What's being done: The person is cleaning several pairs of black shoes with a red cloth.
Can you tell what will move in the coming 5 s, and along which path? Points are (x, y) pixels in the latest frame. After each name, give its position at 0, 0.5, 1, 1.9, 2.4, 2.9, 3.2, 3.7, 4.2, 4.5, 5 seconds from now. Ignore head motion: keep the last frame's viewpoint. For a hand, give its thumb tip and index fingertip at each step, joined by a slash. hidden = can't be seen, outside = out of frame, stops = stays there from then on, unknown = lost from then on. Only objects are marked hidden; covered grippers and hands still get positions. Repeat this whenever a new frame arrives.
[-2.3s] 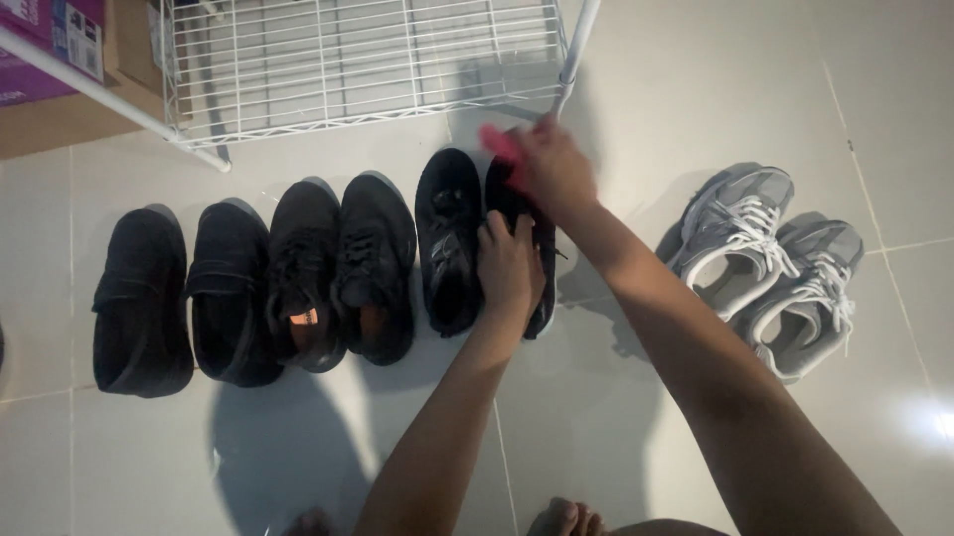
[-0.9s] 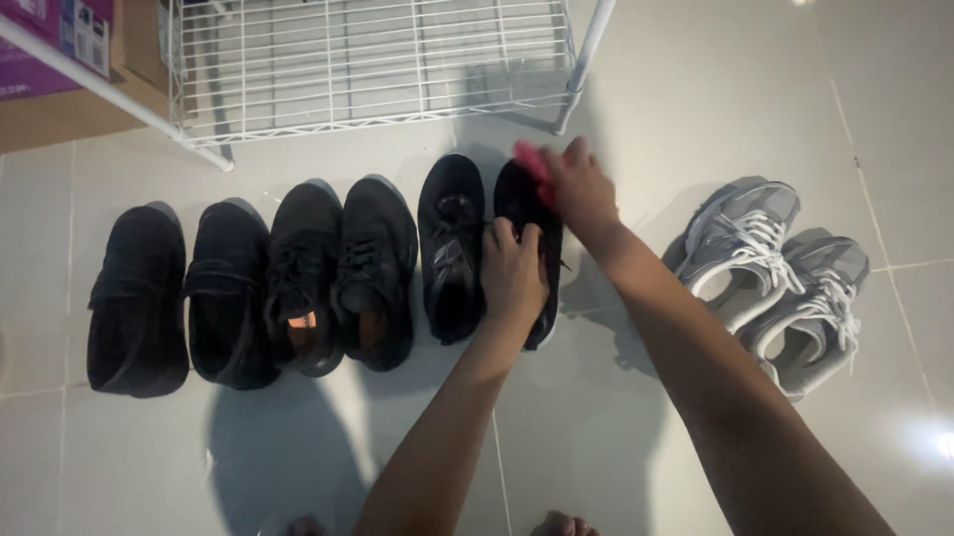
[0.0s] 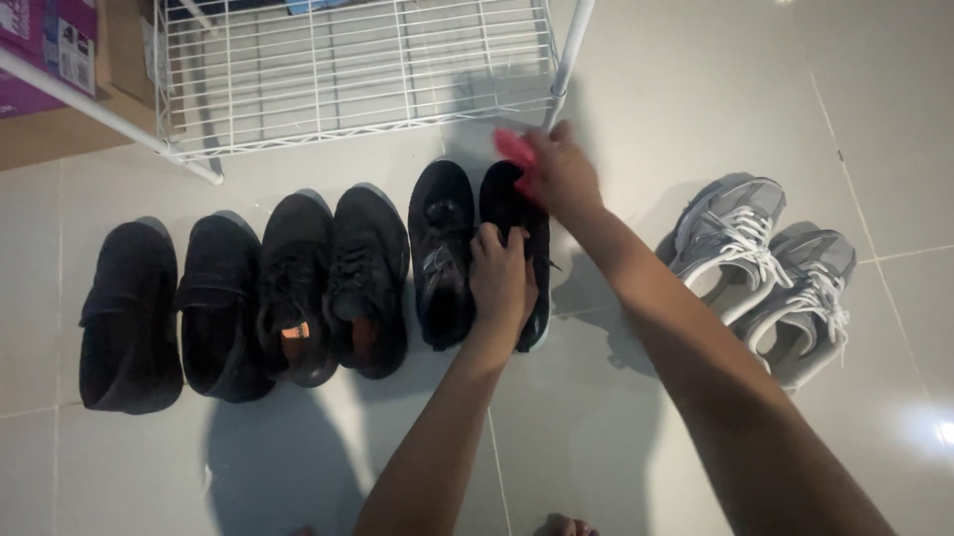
red cloth: (520, 158) (536, 191) (611, 266) (495, 170) (547, 213) (576, 256) (569, 232) (535, 210) (521, 206) (552, 279) (544, 307)
black sneaker with pale sole: (516, 253) (511, 251) (518, 263) (542, 287) (569, 296) (586, 240) (586, 243) (564, 285) (578, 284) (586, 243) (615, 229)
left hand: (528, 262)/(522, 232) (525, 254)/(519, 226) (536, 267)/(530, 242) (502, 186)/(476, 152) (530, 232)/(541, 186) (575, 257)/(586, 204) (565, 235)/(568, 189) (535, 200)/(548, 144) (506, 211)/(521, 163) (550, 273)/(551, 233) (545, 306)/(564, 270)
right hand: (522, 182)/(524, 142) (543, 182)/(547, 151) (606, 252)/(598, 221) (514, 287)/(549, 241) (550, 274)/(560, 229) (583, 213)/(586, 183) (584, 207)/(583, 187) (552, 249)/(553, 218) (565, 267)/(569, 229) (587, 216)/(604, 194) (624, 203)/(633, 191)

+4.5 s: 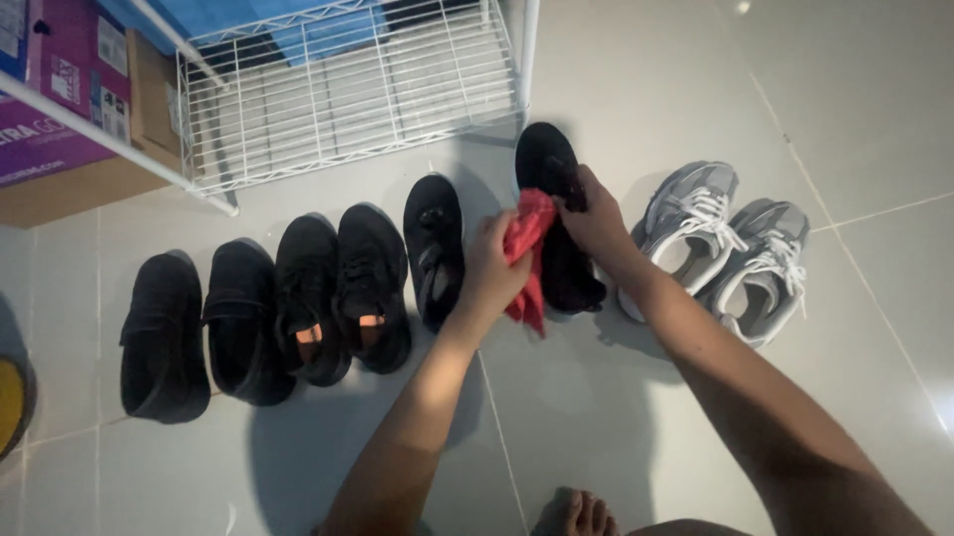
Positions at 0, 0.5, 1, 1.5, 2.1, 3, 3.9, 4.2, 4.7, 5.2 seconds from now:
red cloth: (529, 250) (522, 271) (460, 155) (387, 193) (402, 157) (391, 141) (376, 216) (377, 233) (482, 235) (536, 197)
black sneaker with pale sole: (559, 220) (584, 206) (541, 242) (499, 155) (465, 47) (486, 29) (482, 38) stops
black sneaker with pale sole: (435, 250) (435, 250) (435, 250) (435, 250) (435, 250) (435, 250) (435, 250) (452, 260) (466, 294) (482, 277)
left hand: (527, 247)/(522, 210) (523, 272)/(534, 236) (456, 169)/(455, 119) (389, 166)/(378, 153) (391, 135)/(392, 123) (380, 122)/(383, 113) (370, 195)/(370, 187) (378, 210)/(379, 191) (457, 170)/(482, 190) (481, 265)/(470, 236)
right hand: (557, 196)/(570, 177) (589, 182)/(597, 172) (533, 217)/(543, 197) (486, 128)/(510, 110) (452, 16)/outside (470, 9)/outside (437, 275)/(415, 222) (462, 267)/(446, 230) (465, 207)/(481, 195) (541, 184)/(548, 170)

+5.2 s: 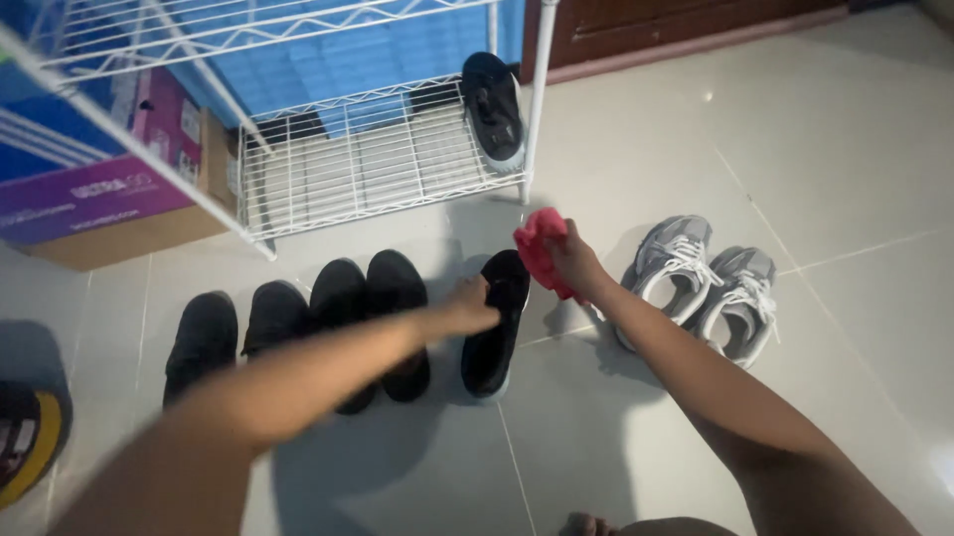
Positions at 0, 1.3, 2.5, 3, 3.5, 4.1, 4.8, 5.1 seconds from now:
red cloth: (543, 249) (489, 259) (503, 255) (487, 273) (452, 285) (501, 282) (522, 263) (516, 263)
black sneaker with pale sole: (495, 325) (494, 318) (506, 324) (503, 329) (492, 323) (520, 295) (535, 295) (536, 296)
left hand: (495, 313)/(483, 286) (483, 326)/(492, 283) (501, 249)/(474, 228) (491, 271)/(470, 244) (450, 300)/(431, 272) (506, 298)/(487, 268) (521, 278)/(506, 243) (518, 282)/(499, 247)
right hand: (547, 238)/(553, 225) (483, 279)/(471, 248) (504, 304)/(504, 258) (505, 336)/(488, 299) (489, 333)/(476, 294) (522, 292)/(519, 268) (528, 294)/(542, 257) (530, 288)/(544, 257)

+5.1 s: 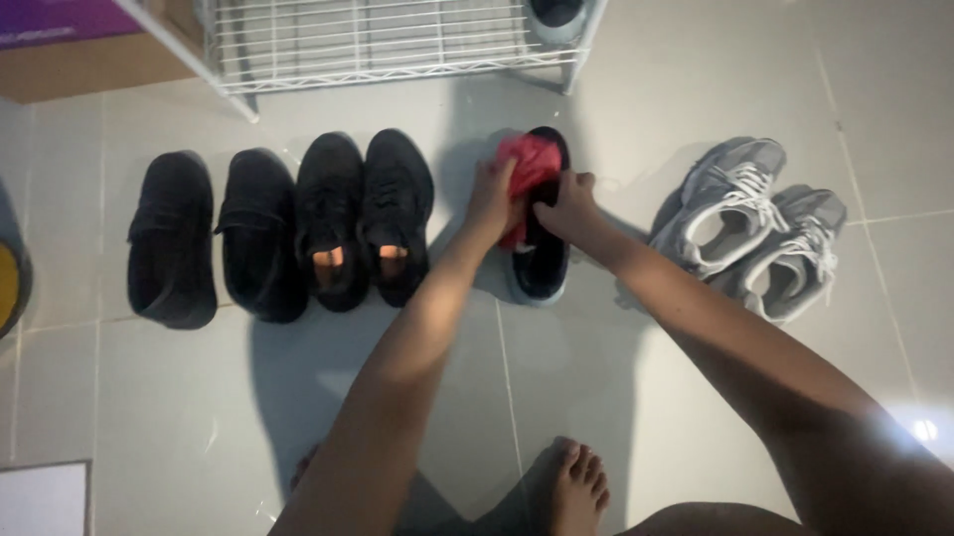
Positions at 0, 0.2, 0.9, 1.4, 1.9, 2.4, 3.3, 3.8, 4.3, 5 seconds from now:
red cloth: (526, 176) (515, 220) (598, 132) (598, 141) (543, 154) (534, 144) (553, 150) (481, 152) (485, 154) (484, 142)
black sneaker with pale sole: (541, 217) (538, 216) (549, 218) (546, 216) (526, 170) (509, 171) (539, 229) (536, 224) (544, 232) (550, 205)
left hand: (524, 199)/(510, 154) (524, 213)/(524, 177) (568, 160)/(549, 127) (561, 214)/(534, 184) (513, 152)/(501, 138) (489, 140)/(472, 131) (507, 154)/(501, 136) (482, 161)/(462, 129) (484, 183)/(474, 128) (487, 146)/(482, 111)
right hand: (536, 208)/(559, 175) (530, 206)/(555, 172) (604, 119)/(617, 101) (606, 127)/(625, 104) (535, 153)/(559, 114) (527, 155)/(545, 111) (552, 132)/(570, 129) (525, 233)/(542, 162) (565, 242)/(541, 196) (575, 199)/(549, 166)

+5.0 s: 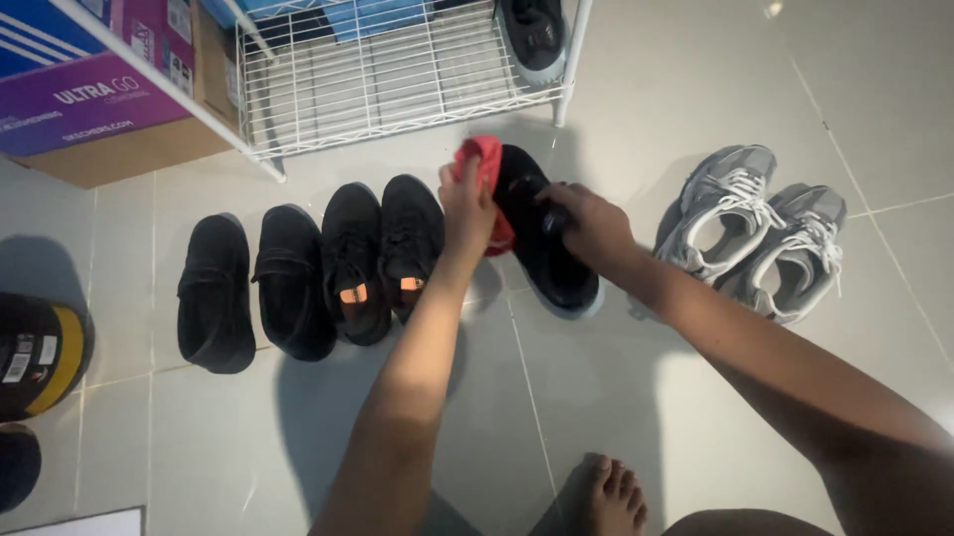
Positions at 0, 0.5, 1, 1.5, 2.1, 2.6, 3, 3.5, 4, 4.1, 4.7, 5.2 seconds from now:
red cloth: (483, 182) (520, 218) (502, 203) (469, 171) (460, 208) (477, 234) (514, 283) (507, 274) stops
left hand: (485, 185)/(478, 154) (523, 222)/(516, 188) (502, 205)/(502, 171) (468, 184)/(470, 151) (466, 206)/(436, 178) (479, 231)/(455, 199) (527, 257)/(511, 246) (487, 203)/(491, 196) (497, 201)/(491, 199) (503, 194)/(498, 194) (525, 190)/(522, 190) (524, 194)/(521, 189)
right hand: (570, 224)/(541, 196) (591, 215)/(573, 187) (576, 228)/(551, 195) (571, 239)/(547, 203) (528, 260)/(540, 262) (555, 249)/(576, 238) (556, 253)/(578, 233) (558, 255)/(572, 260) (588, 192)/(596, 196) (584, 183)/(587, 184) (569, 190)/(577, 182) (570, 191)/(590, 175)

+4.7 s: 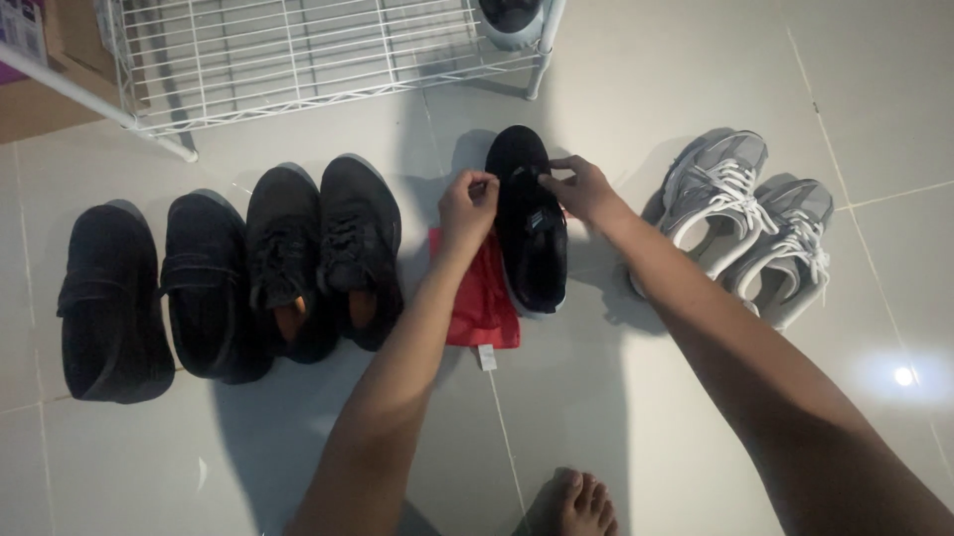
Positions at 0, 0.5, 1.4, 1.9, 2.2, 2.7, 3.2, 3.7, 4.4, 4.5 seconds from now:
red cloth: (480, 295) (480, 295) (480, 295) (480, 295) (480, 295) (480, 295) (492, 295) (612, 184) (621, 188) (614, 165)
left hand: (494, 181)/(491, 179) (497, 199)/(494, 192) (510, 211)/(509, 207) (495, 182)/(490, 179) (465, 176)/(459, 176) (456, 219)/(449, 205) (470, 248)/(462, 219) (537, 184)/(527, 155) (529, 225)/(501, 211) (533, 222)/(507, 208)
right hand: (543, 180)/(550, 168) (549, 190)/(570, 170) (542, 196)/(586, 175) (523, 197)/(549, 161) (537, 196)/(552, 176) (546, 211)/(554, 200) (541, 208)/(544, 204) (576, 165)/(607, 99) (601, 150)/(626, 130) (597, 130)/(622, 96)

